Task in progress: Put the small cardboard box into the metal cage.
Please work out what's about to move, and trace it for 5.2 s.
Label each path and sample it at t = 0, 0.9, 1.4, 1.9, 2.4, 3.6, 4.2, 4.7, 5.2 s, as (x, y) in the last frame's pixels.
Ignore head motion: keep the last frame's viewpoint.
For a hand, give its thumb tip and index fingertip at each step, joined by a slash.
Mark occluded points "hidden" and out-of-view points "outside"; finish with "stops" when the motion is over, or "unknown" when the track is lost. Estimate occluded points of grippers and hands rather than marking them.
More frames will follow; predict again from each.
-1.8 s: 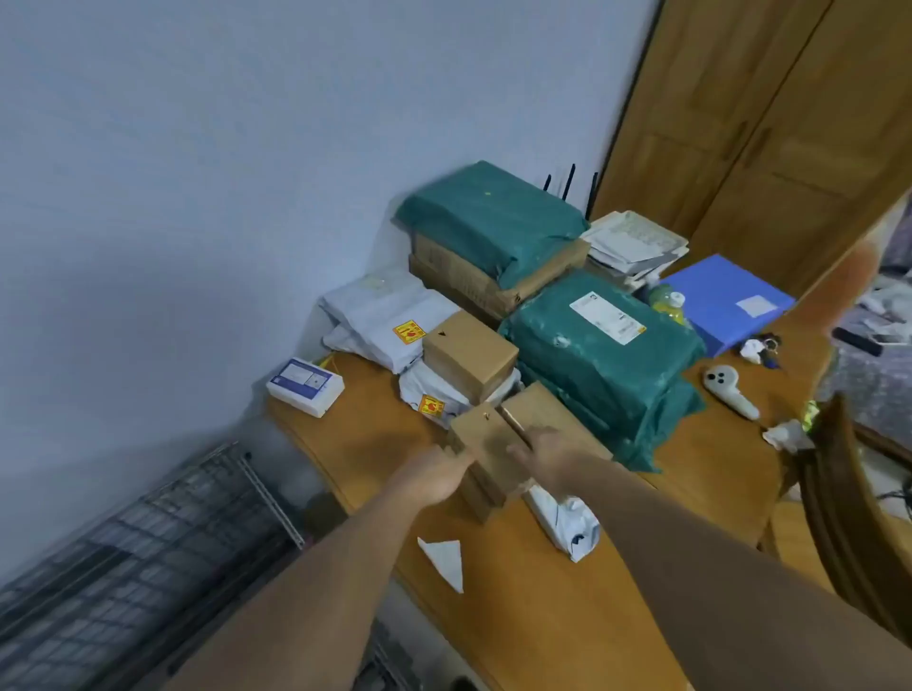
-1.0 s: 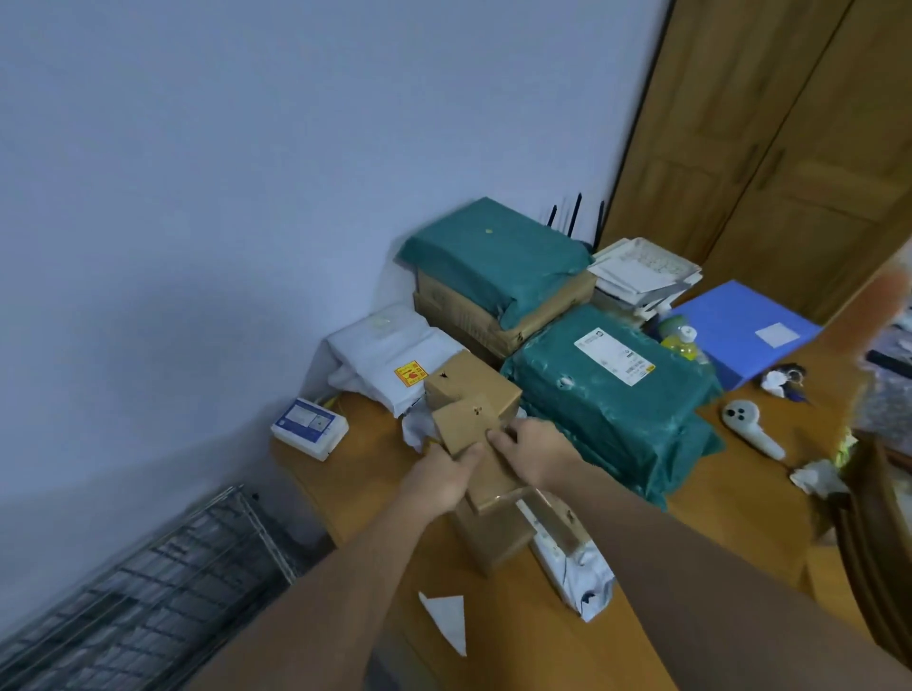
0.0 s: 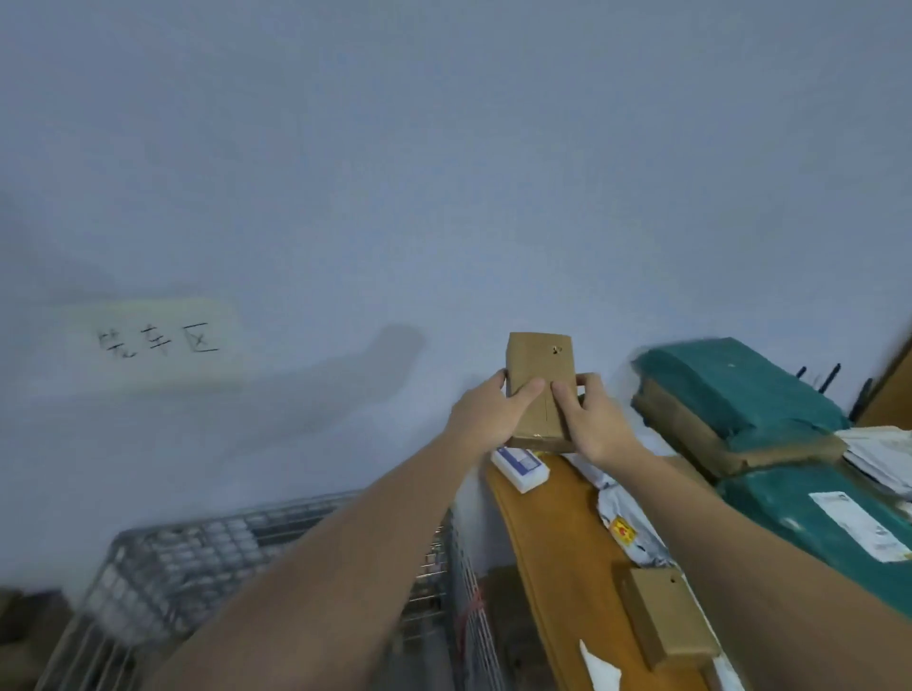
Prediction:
small narrow cardboard box: (540, 388) (41, 526) (139, 545) (207, 638) (216, 648) (125, 574) hidden hidden hidden
left hand: (543, 376)/(522, 377) (19, 508)/(17, 511) (121, 536)/(126, 541) (180, 647)/(183, 647) (194, 666)/(210, 675) (176, 500)/(174, 489) (106, 276)/(114, 254) (223, 333)/(250, 307) (502, 504)/(520, 436)
right hand: (554, 376)/(566, 382) (57, 507)/(98, 500) (143, 535)/(171, 529) (206, 631)/(220, 626) (214, 640)/(228, 639) (202, 488)/(223, 467) (160, 288)/(200, 259) (285, 347)/(340, 316) (587, 603)/(666, 550)

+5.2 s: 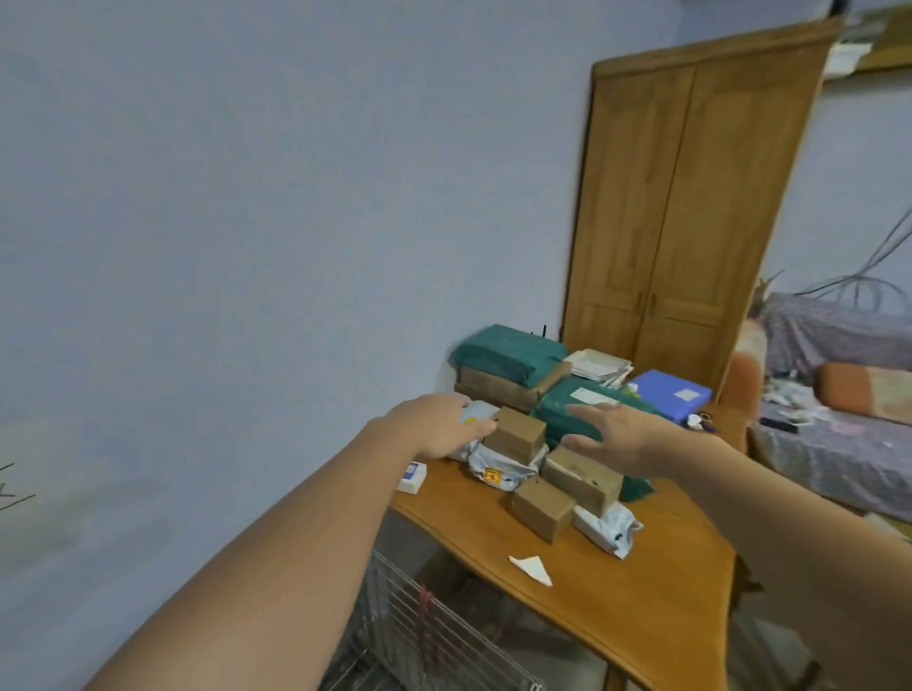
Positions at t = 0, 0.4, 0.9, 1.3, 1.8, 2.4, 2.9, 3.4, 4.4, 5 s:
long cardboard box with printed text: (581, 479) (581, 479) (581, 479) (581, 479) (581, 476) (589, 461) (583, 340) (528, 328) (103, 674) outside
left hand: (494, 421)/(466, 395) (615, 441)/(577, 421) (597, 442)/(568, 438) (580, 439)/(568, 466) (568, 440)/(545, 449) (576, 433)/(552, 442) (558, 330)/(540, 337) (499, 314)/(479, 322) outside outside
right hand: (559, 436)/(566, 405) (658, 452)/(660, 427) (618, 449)/(623, 439) (607, 451)/(614, 454) (605, 473)/(624, 495) (607, 451)/(616, 476) (604, 326)/(607, 334) (552, 310)/(552, 319) (154, 597)/(161, 596) outside/(148, 689)

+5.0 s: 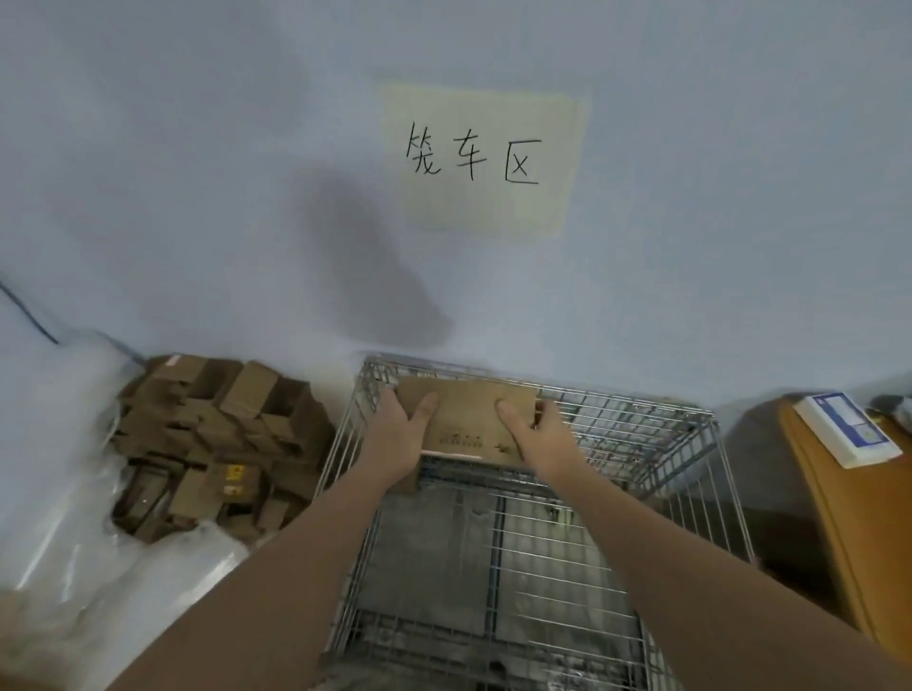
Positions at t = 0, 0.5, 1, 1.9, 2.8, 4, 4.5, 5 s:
long cardboard box with printed text: (466, 420) (454, 450) (451, 463) (446, 466) hidden hidden hidden hidden
left hand: (434, 390)/(404, 394) (441, 425)/(412, 434) (439, 450)/(421, 453) (428, 445)/(413, 446) (497, 161)/(479, 148) outside outside outside
right hand: (500, 403)/(520, 407) (468, 436)/(483, 452) (467, 455)/(472, 467) (468, 448)/(476, 452) (570, 180)/(584, 155) outside unknown

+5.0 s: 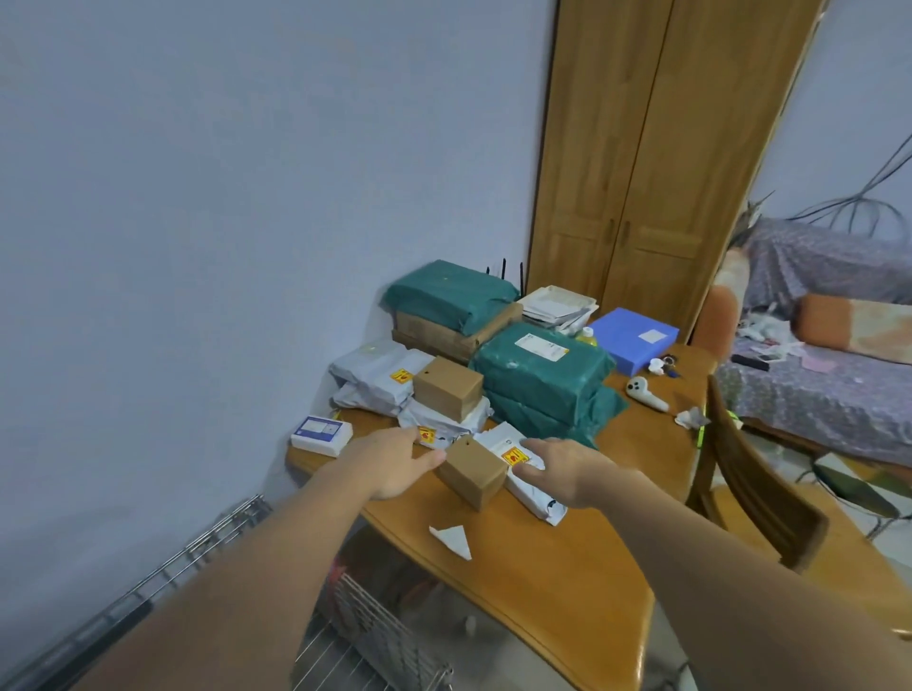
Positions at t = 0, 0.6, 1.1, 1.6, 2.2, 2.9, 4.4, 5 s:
small plain cardboard box: (472, 470) (472, 470) (477, 469) (467, 429) (405, 234) (241, 325) outside outside
left hand: (444, 450)/(419, 428) (456, 441)/(437, 441) (473, 444)/(452, 451) (459, 407)/(435, 420) (394, 217)/(376, 239) (211, 307)/(176, 332) outside outside
right hand: (513, 463)/(523, 436) (499, 457)/(511, 463) (488, 455)/(499, 479) (478, 413)/(491, 430) (419, 215)/(437, 214) (259, 299)/(271, 296) outside outside

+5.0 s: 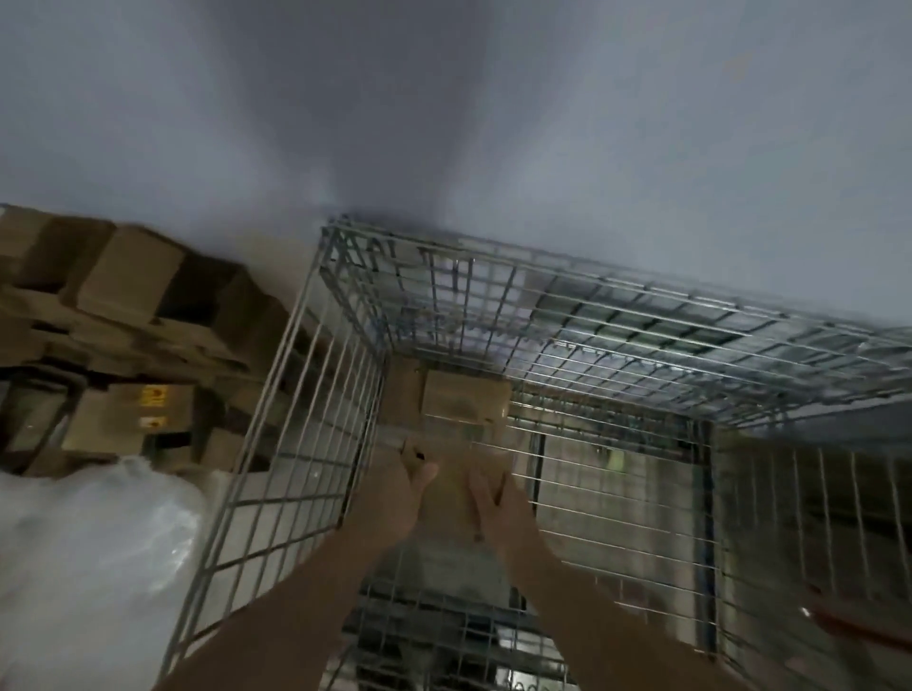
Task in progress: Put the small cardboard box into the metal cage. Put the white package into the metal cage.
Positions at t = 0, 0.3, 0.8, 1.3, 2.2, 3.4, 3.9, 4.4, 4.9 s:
small plain cardboard box: (453, 487) (441, 481) (415, 471) (415, 450) (407, 445) hidden hidden hidden hidden
left hand: (433, 462)/(418, 474) (426, 461)/(411, 462) (392, 446)/(381, 456) (394, 432)/(381, 438) (390, 454)/(381, 425) unknown
right hand: (466, 469)/(481, 468) (457, 469)/(462, 467) (435, 456)/(444, 452) (432, 440)/(441, 441) (433, 437)/(438, 454) unknown

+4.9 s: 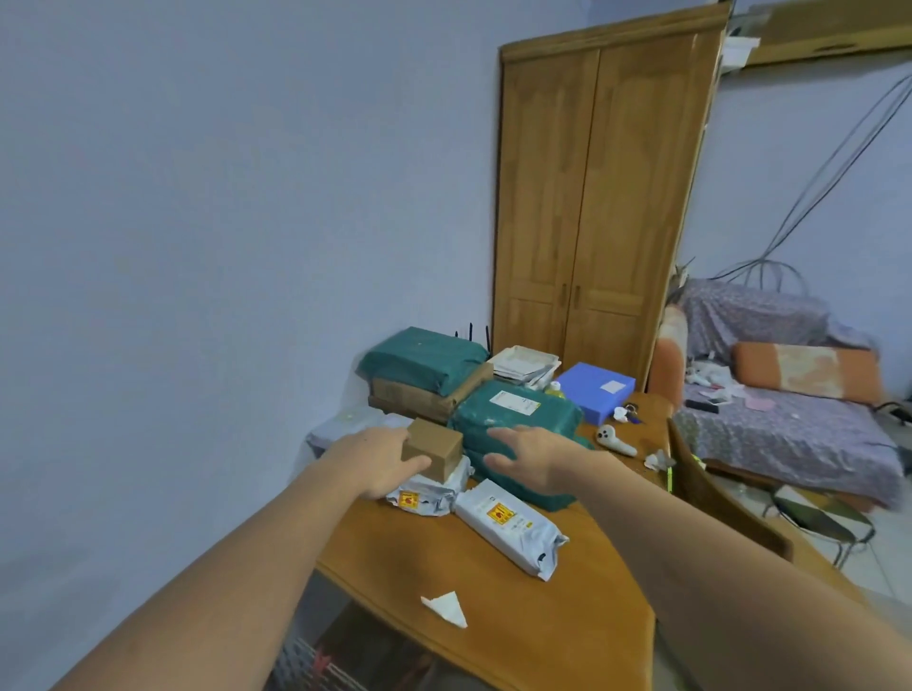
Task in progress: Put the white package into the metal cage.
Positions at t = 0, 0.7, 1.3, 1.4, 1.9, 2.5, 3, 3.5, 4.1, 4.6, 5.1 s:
white package with yellow sticker: (510, 526) (510, 526) (512, 527) (514, 529) (517, 474) (526, 321) (475, 334) (170, 551) outside outside outside
left hand: (429, 455)/(411, 428) (494, 484)/(478, 479) (497, 500)/(472, 492) (497, 504)/(471, 494) (500, 461)/(466, 450) (504, 320)/(475, 320) (449, 333)/(402, 328) (105, 578)/outside unknown
right hand: (484, 453)/(492, 425) (549, 504)/(553, 502) (529, 541)/(547, 556) (525, 537)/(542, 549) (540, 474)/(559, 480) (558, 316)/(580, 327) (509, 324)/(533, 333) (237, 495)/(280, 489) outside outside outside

